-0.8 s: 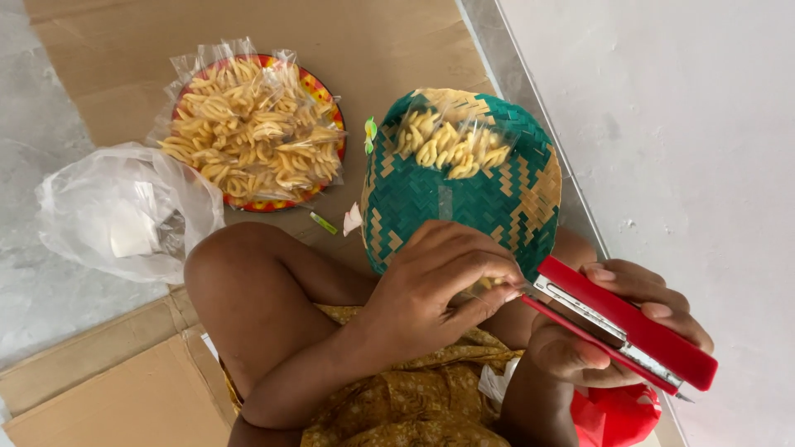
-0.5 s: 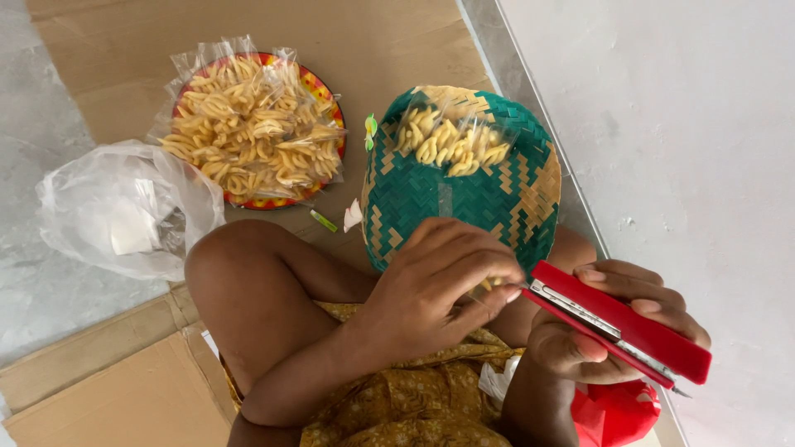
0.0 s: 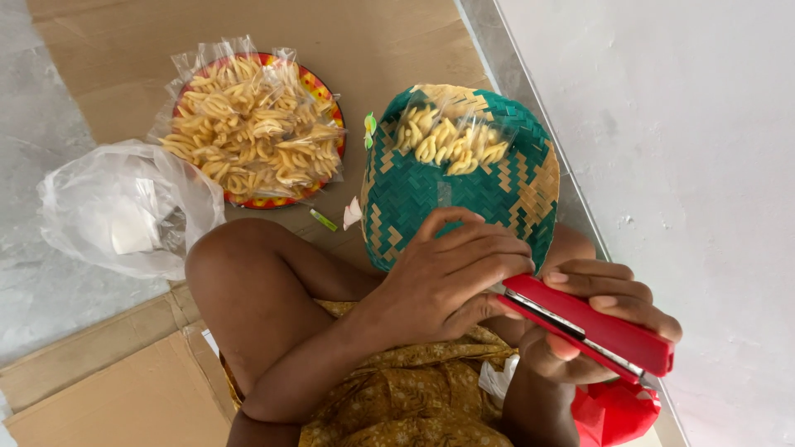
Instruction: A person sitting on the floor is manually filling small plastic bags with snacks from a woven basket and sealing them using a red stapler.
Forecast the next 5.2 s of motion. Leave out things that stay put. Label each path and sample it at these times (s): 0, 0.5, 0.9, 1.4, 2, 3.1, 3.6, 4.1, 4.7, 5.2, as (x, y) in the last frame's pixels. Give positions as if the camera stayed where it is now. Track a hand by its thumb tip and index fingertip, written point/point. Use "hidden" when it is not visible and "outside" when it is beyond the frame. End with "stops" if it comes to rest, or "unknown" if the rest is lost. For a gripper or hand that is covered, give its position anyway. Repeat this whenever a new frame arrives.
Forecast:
red stapler: (584, 328) (611, 305) (613, 312) (594, 317) (585, 323) (577, 343) (576, 350) (581, 334) (603, 321) (612, 319)
small clear snack packet: (494, 289) (496, 264) (499, 266) (499, 270) (492, 277) (500, 273) (406, 178) (258, 114) (219, 132) hidden
left hand: (519, 307)/(527, 268) (515, 290)/(520, 251) (505, 278)/(514, 256) (503, 282)/(513, 265) (517, 308)/(537, 246) (504, 282)/(510, 260) (407, 188)/(404, 170) (278, 111)/(269, 97) (219, 143)/(213, 128) (240, 126)/(218, 94)
right hand: (579, 356)/(617, 301) (594, 326)/(656, 287) (591, 338)/(660, 297) (573, 344)/(628, 297) (559, 339)/(618, 305) (535, 361)/(615, 339) (532, 372)/(612, 352) (543, 351)/(624, 324) (574, 349)/(652, 308) (576, 352)/(655, 307)

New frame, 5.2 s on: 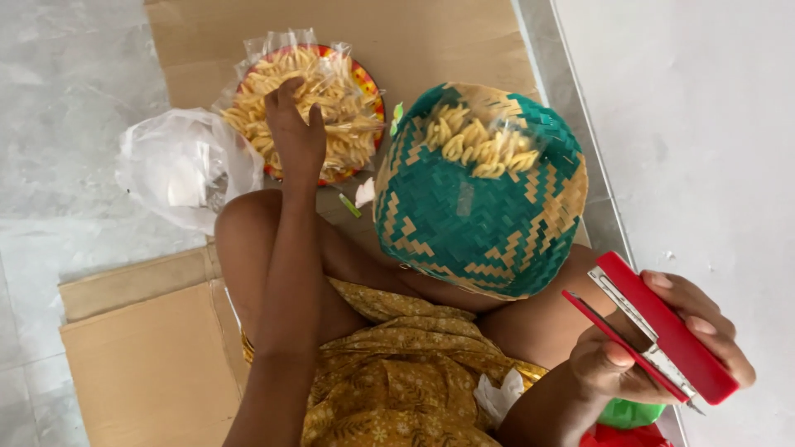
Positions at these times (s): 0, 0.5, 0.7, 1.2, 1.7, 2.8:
red stapler: (653, 332) (665, 332) (669, 332) (653, 322) (650, 338) (627, 339)
small clear snack packet: (443, 124) (443, 124) (442, 122) (423, 86) (502, 235) (517, 280)
left hand: (316, 112)/(303, 82) (429, 120)/(436, 108) (428, 121)/(427, 116) (405, 62)/(404, 56) (523, 254)/(533, 236) (539, 280)/(537, 276)
right hand: (610, 358)/(705, 326) (624, 359)/(715, 326) (625, 355)/(719, 325) (614, 349)/(700, 319) (619, 368)/(700, 330) (601, 351)/(671, 326)

